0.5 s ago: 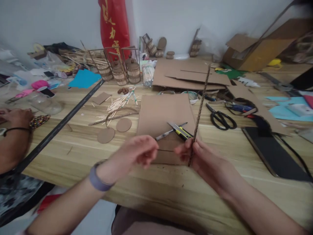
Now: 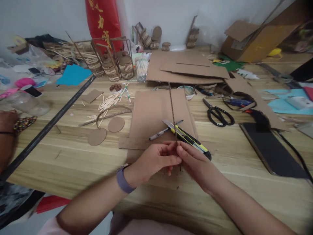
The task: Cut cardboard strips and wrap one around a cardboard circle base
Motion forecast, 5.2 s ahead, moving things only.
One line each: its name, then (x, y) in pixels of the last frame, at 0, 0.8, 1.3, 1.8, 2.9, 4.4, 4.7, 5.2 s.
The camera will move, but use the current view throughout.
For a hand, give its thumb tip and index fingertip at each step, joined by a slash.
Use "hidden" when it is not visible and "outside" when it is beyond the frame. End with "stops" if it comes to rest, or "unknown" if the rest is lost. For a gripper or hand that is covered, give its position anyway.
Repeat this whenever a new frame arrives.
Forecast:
long thin cardboard strip: (174, 124) (152, 123) (154, 124) (154, 124) (185, 125) (185, 128) (185, 131) (175, 128)
left hand: (187, 159)/(181, 158) (174, 145)/(168, 149) (176, 147)/(168, 151) (177, 147)/(168, 151) (172, 157)/(169, 169) (168, 156)/(168, 162) (169, 156)/(168, 164) (169, 156)/(169, 165)
right hand: (176, 145)/(168, 151) (177, 156)/(174, 157) (180, 157)/(178, 160) (181, 157)/(179, 162) (178, 155)/(177, 160) (179, 153)/(177, 157) (183, 148)/(181, 152) (177, 153)/(177, 152)

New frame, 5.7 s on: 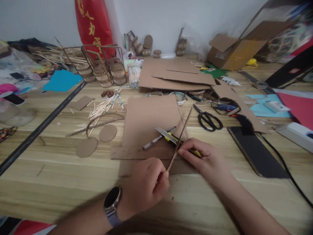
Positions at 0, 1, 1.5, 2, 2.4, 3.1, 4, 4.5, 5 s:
long thin cardboard strip: (180, 139) (183, 158) (182, 145) (181, 131) (180, 119) (171, 122) (199, 149) (205, 152) (199, 156)
thin brown paper liner strip: hidden hidden hidden (234, 133) (188, 145) (177, 161) (182, 175) (287, 203) hidden
left hand: (163, 171)/(161, 182) (144, 184)/(133, 198) unknown
right hand: (179, 149)/(181, 155) (221, 125)/(224, 129) unknown

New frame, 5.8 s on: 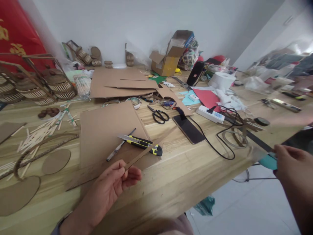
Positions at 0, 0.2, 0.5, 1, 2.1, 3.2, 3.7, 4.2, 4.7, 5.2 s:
long thin cardboard strip: (141, 155) (142, 137) (130, 123) (130, 126) (98, 144) (102, 144) (98, 146) stops
left hand: (128, 168)/(124, 178) (129, 167)/(130, 176) (125, 166)/(127, 171) (132, 165)/(134, 168) (127, 161)/(123, 167) stops

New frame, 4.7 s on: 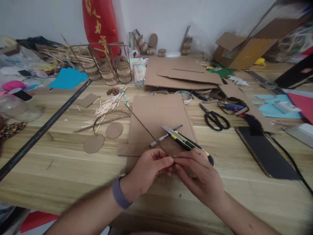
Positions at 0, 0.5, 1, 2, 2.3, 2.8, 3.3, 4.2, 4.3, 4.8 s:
long thin cardboard strip: (149, 131) (150, 130) (148, 130) (145, 127) (145, 127) (160, 128) (164, 132) stops
left hand: (178, 160)/(167, 162) (178, 160)/(167, 163) (179, 160)/(168, 163) (178, 160)/(167, 163) (177, 160)/(167, 164) (178, 157)/(170, 165) (172, 164)/(172, 169) (170, 169)/(169, 176) (170, 170)/(169, 175) (170, 167)/(170, 174)
right hand: (178, 163)/(173, 164) (179, 163)/(174, 165) (179, 164)/(174, 166) (178, 162)/(174, 166) (177, 162)/(174, 167) (179, 161)/(176, 166) (179, 160)/(177, 164) (175, 163)/(174, 170) stops

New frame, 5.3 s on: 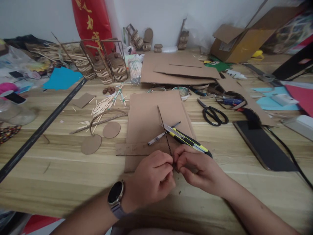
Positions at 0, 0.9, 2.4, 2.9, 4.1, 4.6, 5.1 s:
long thin cardboard strip: (166, 134) (169, 133) (177, 134) (173, 133) (173, 135) (177, 135) (178, 135)
left hand: (169, 170)/(173, 177) (171, 166)/(172, 175) (175, 164)/(169, 173) (172, 159)/(171, 170) (173, 161)/(171, 172) (171, 162)/(166, 176) (176, 162)/(171, 168)
right hand: (180, 165)/(181, 174) (181, 164)/(178, 168) (186, 150)/(185, 158) (178, 160)/(176, 162) (176, 160)/(178, 161) (183, 157)/(181, 159) (186, 156)/(185, 158)

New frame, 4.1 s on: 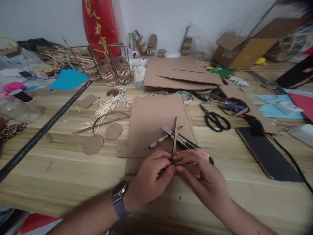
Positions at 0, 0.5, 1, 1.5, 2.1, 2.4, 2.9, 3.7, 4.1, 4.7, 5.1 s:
long thin cardboard strip: (175, 139) (179, 139) (180, 139) (167, 129) (162, 127) (167, 128) (179, 130) (178, 132) (175, 135) stops
yellow and black utility knife: (187, 144) (187, 144) (187, 144) (186, 145) (203, 157) (189, 164) (193, 170) (192, 172) (192, 172) (201, 192) (194, 174)
left hand: (175, 165)/(172, 177) (173, 166)/(167, 180) (178, 166)/(172, 172) (163, 151)/(161, 160) (161, 147)/(159, 155) (165, 153)/(163, 159) (169, 158)/(169, 163) (169, 159)/(172, 167) stops
right hand: (177, 164)/(179, 165) (184, 161)/(183, 163) (187, 160)/(186, 162) (182, 149)/(182, 138) (193, 156)/(185, 141) (184, 167)/(175, 142) (187, 167)/(172, 149) (186, 167)/(169, 152) (184, 167)/(166, 152) (183, 166)/(167, 151) (181, 170)/(168, 148)

